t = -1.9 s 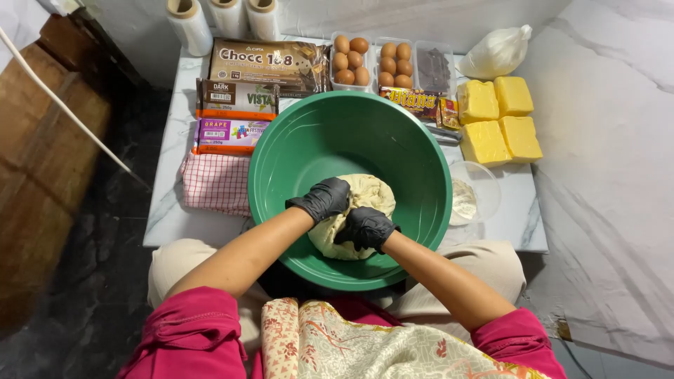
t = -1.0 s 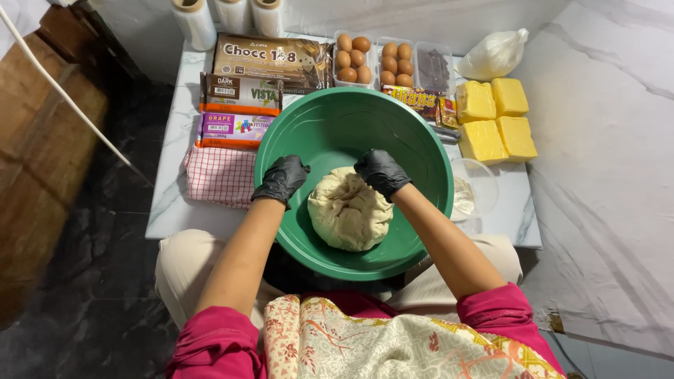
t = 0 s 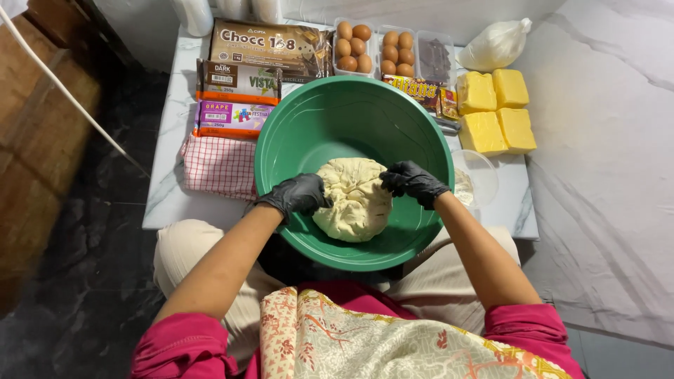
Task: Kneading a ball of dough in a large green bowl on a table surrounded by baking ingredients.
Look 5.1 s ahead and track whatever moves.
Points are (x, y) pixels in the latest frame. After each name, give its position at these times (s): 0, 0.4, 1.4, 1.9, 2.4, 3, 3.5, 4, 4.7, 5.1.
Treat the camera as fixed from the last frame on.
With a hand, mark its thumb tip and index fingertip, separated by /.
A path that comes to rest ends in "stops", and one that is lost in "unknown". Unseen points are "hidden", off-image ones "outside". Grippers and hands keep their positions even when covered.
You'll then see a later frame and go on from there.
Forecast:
left hand: (334, 200)/(322, 205) (352, 202)/(345, 197) (357, 206)/(346, 205) (358, 209)/(341, 206) (340, 204)/(324, 190) (338, 200)/(325, 189) (341, 187)/(326, 197) (351, 142)/(343, 154) (360, 163)/(345, 168) (348, 149)/(336, 154)
right hand: (378, 177)/(380, 184) (363, 196)/(365, 198) (360, 208)/(364, 216) (360, 203)/(362, 206) (384, 163)/(386, 167) (350, 190)/(349, 187) (353, 184)/(359, 183) (343, 221)/(361, 221) (332, 199)/(351, 206) (373, 184)/(387, 194)

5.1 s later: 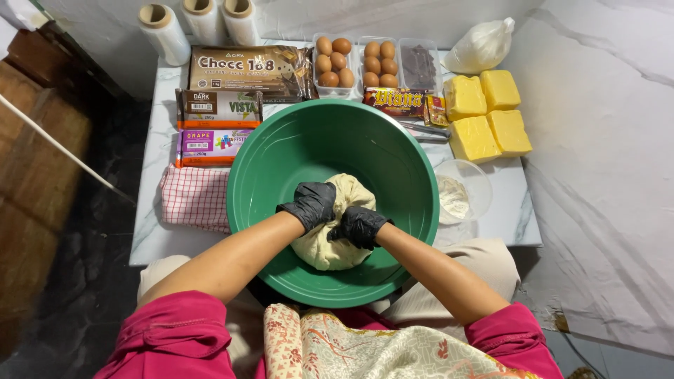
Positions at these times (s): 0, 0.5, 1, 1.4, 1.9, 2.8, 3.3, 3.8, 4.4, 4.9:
ball of pale dough: (335, 222) (336, 217) (332, 219) (331, 223) (328, 228) (327, 224) (328, 221) (344, 234) (336, 235) (345, 215)
large green bowl: (333, 203) (333, 203) (333, 203) (333, 203) (333, 203) (333, 203) (340, 206) (343, 204) (347, 207) (347, 210)
left hand: (332, 176)/(321, 180) (320, 181)/(311, 184) (306, 221)/(289, 210) (303, 222)/(288, 214) (305, 213)/(293, 216) (268, 166)/(261, 154) (252, 162)/(247, 142) (253, 162)/(251, 149) (261, 162)/(258, 146) (264, 162)/(263, 143)
right hand: (361, 209)/(377, 216) (373, 220)/(384, 230) (330, 214)/(343, 231) (358, 159)/(364, 175) (311, 173)/(325, 185) (323, 163)/(332, 177) (280, 194)/(294, 194) (350, 202)/(363, 208) (297, 225)/(297, 196) (330, 193)/(342, 176)

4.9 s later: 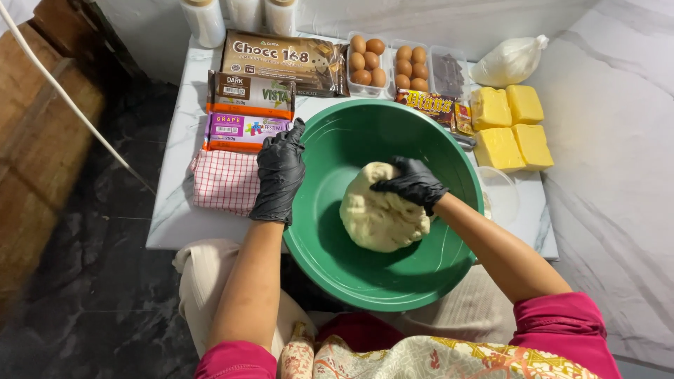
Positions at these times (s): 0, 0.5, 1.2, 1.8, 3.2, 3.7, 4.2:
ball of pale dough: (383, 208) (396, 187) (376, 207) (375, 186) (379, 211) (383, 181) (394, 178)
right hand: (371, 185)/(381, 169) (401, 150)/(411, 152) (348, 198)/(349, 171) (371, 130)/(382, 141) (346, 216)/(338, 181) (395, 181)/(396, 147) (406, 147)/(410, 127)

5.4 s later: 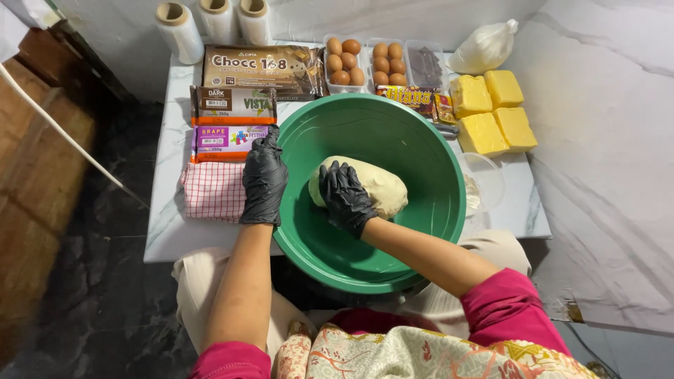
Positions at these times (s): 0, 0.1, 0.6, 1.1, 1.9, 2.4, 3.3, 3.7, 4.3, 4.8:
ball of pale dough: (359, 189) (359, 193) (349, 193) (356, 219) (332, 184) (356, 199) (323, 191) (332, 188) (342, 180) (355, 213)
right hand: (320, 211)/(323, 168) (325, 219)/(330, 176) (310, 160)/(323, 162) (317, 209)/(337, 208) (332, 133)/(352, 153) (388, 204)/(402, 220) (312, 182)/(328, 184) (309, 225)/(293, 207) (341, 150)/(357, 154) (362, 209)/(370, 202)

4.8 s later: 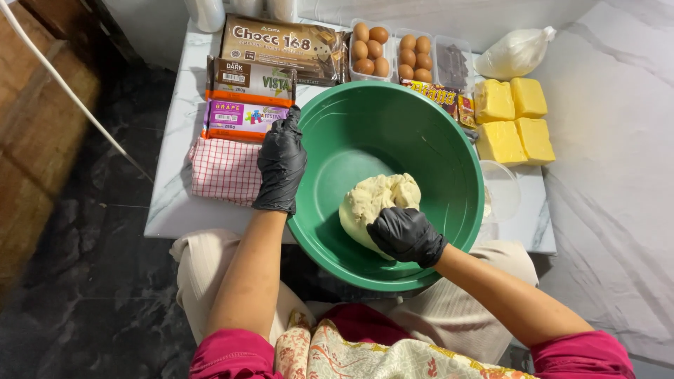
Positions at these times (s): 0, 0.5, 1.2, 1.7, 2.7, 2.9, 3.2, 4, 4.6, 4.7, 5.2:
ball of pale dough: (379, 212) (366, 192) (380, 188) (380, 188) (380, 188) (380, 188) (380, 188) (380, 188) (375, 185) (372, 185) (366, 190)
left hand: (296, 137)/(299, 112) (298, 137)/(299, 117) (357, 164)/(359, 147) (408, 193)/(398, 185) (398, 172)/(399, 160) (370, 133)/(364, 109) (255, 105)/(301, 81) (312, 102)/(329, 95) (303, 131)/(294, 109) (302, 132)/(294, 109) (298, 131)/(292, 114)
right hand: (379, 206)/(387, 200) (344, 166)/(351, 165) (429, 105)/(389, 96) (414, 109)/(378, 101) (343, 146)/(350, 106) (364, 129)/(366, 126) (318, 196)/(321, 188) (309, 228)/(303, 216) (326, 187)/(324, 157) (325, 181)/(328, 157) (378, 135)/(376, 147)

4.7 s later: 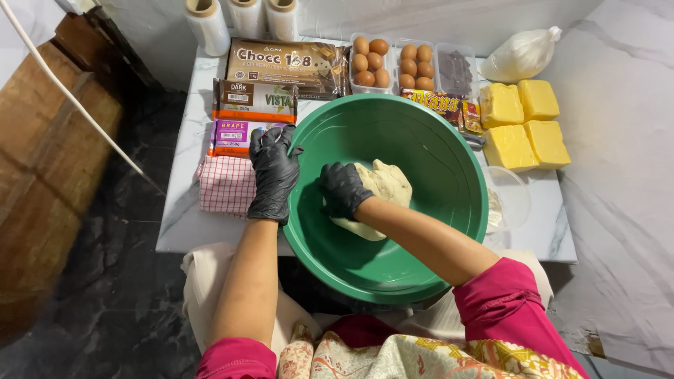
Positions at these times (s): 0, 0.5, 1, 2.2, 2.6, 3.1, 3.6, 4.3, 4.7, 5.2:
ball of pale dough: (371, 199) (365, 204) (355, 230) (358, 209) (347, 222) (346, 210) (351, 195) (357, 200) (362, 190) (393, 180)
left hand: (302, 149)/(293, 128) (299, 149)/(292, 132) (304, 149)/(298, 133) (302, 145)/(297, 137) (307, 145)/(296, 144) stops
right hand: (325, 196)/(327, 173) (374, 149)/(374, 161) (341, 227)/(342, 185) (394, 161)/(400, 181) (363, 186)/(374, 198) (338, 172)/(344, 176) (376, 143)/(377, 158) (310, 233)/(309, 215) (343, 169)/(346, 157) (423, 144)/(428, 163)

